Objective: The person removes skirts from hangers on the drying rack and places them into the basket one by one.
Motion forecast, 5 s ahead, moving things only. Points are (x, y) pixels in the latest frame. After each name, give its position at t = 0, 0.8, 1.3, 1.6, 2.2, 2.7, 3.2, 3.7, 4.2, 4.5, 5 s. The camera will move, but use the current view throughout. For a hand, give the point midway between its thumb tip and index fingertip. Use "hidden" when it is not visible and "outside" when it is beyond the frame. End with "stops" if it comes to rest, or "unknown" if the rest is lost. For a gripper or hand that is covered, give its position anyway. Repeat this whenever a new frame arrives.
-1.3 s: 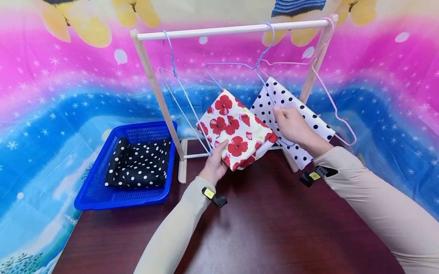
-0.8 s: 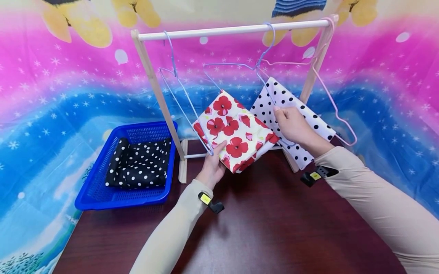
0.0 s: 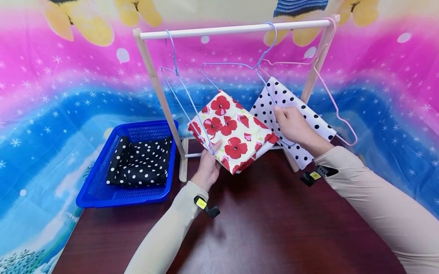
white skirt with red flowers: (232, 132) (236, 133) (233, 135) (232, 135) (229, 137) (227, 138) (225, 141) (225, 143) (226, 145) stops
left hand: (223, 139) (225, 139) (224, 142) (222, 143) (219, 146) (216, 148) (214, 152) (215, 155) (215, 159) (215, 161) (210, 161)

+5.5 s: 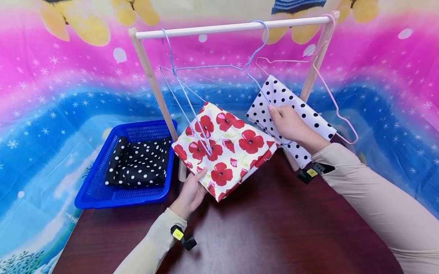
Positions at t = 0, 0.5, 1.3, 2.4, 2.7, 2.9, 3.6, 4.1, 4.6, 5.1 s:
left hand: (208, 165) (209, 168) (206, 170) (199, 171) (200, 174) (202, 175) (200, 176) (198, 175) stops

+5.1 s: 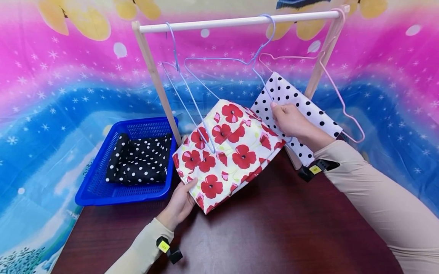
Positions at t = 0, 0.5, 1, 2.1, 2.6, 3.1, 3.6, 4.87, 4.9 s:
white skirt with red flowers: (226, 155) (227, 154) (226, 153) (226, 154) (228, 154) (228, 153) (229, 152) (219, 173) (219, 173)
left hand: (198, 175) (200, 175) (196, 172) (193, 173) (192, 175) (193, 176) (193, 177) (197, 166) (197, 165)

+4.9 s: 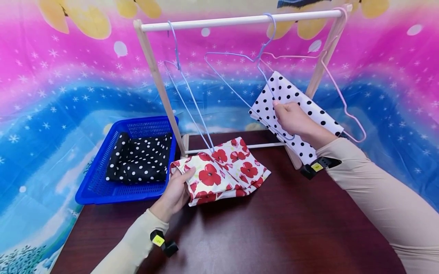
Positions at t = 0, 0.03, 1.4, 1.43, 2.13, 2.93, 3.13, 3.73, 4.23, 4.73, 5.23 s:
white skirt with red flowers: (219, 172) (220, 172) (205, 164) (205, 164) (196, 162) (189, 160) (186, 160) (181, 157) (174, 152) (168, 148) (164, 144)
light blue wire hanger: (250, 88) (250, 88) (247, 88) (247, 88) (247, 88) (245, 88) (244, 88) (239, 88) (235, 88) (232, 87) (227, 88)
left hand: (197, 165) (197, 164) (186, 146) (186, 146) (180, 142) (174, 140) (172, 139) (167, 135) (159, 129) (152, 125) (147, 121)
right hand: (282, 110) (282, 110) (279, 110) (280, 110) (280, 111) (277, 112) (277, 111) (272, 110) (267, 110) (264, 110) (259, 110)

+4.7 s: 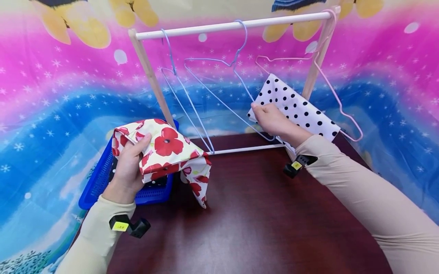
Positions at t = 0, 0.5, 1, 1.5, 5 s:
white skirt with red flowers: (166, 151) (161, 147) (154, 145) (144, 141) hidden
light blue wire hanger: (228, 91) (223, 91) (218, 91) (213, 92) (206, 94)
left hand: (150, 129) (144, 125) (136, 123) (126, 118) unknown
right hand: (260, 112) (255, 112) (251, 112) (245, 112) (238, 114)

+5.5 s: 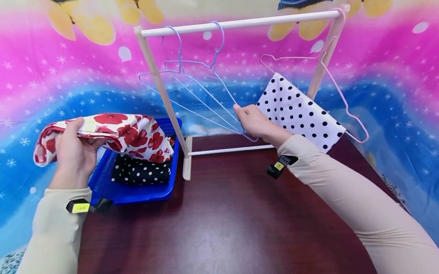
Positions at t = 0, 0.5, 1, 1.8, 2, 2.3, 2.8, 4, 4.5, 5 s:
white skirt with red flowers: hidden hidden hidden (141, 159) (141, 157) (142, 159) (143, 162) (148, 166) stops
light blue wire hanger: (210, 93) (210, 93) (210, 93) (209, 92) (209, 93) (208, 93) (207, 93) (198, 95) (194, 97) (191, 97)
right hand: (241, 114) (242, 113) (243, 113) (242, 113) (242, 114) (240, 114) (239, 115) (230, 116) (225, 117) (222, 117)

